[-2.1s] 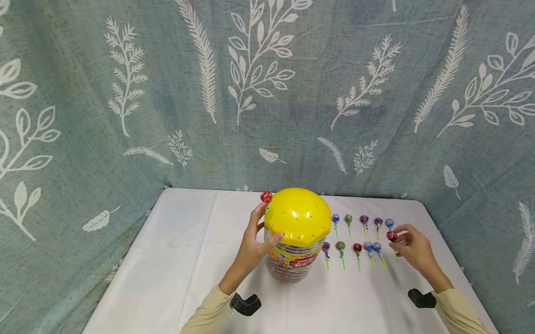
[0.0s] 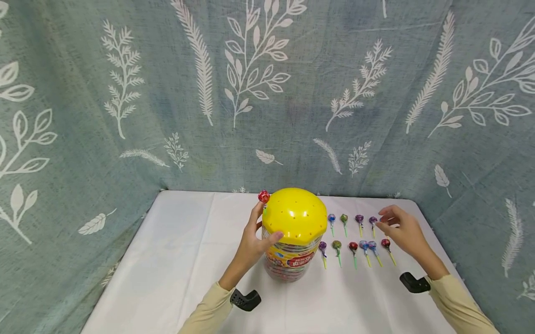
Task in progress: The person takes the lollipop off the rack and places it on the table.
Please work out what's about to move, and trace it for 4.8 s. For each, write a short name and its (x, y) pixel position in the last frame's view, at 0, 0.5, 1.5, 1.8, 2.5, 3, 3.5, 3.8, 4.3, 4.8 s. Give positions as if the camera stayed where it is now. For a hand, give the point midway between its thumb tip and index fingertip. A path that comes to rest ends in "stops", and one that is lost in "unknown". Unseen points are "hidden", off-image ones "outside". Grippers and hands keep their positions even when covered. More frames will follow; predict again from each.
bright red lollipop with green stick: (264, 198) (264, 198) (264, 198) (264, 198) (264, 197) (264, 194) (273, 188) (285, 188) (308, 188) (331, 191)
right hand: (366, 219) (347, 205) (288, 199) (274, 196) (254, 197) (254, 194) (263, 189) (274, 188) (297, 189) (320, 193)

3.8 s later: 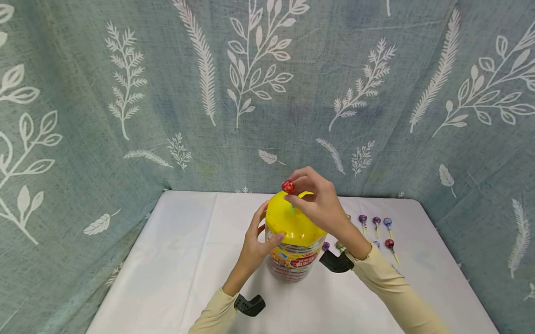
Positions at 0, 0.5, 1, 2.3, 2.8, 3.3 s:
bright red lollipop with green stick: (288, 188) (311, 188) (335, 192) (380, 213) (392, 220) (397, 229)
right hand: (278, 189) (301, 190) (324, 193) (367, 213) (380, 220) (385, 227)

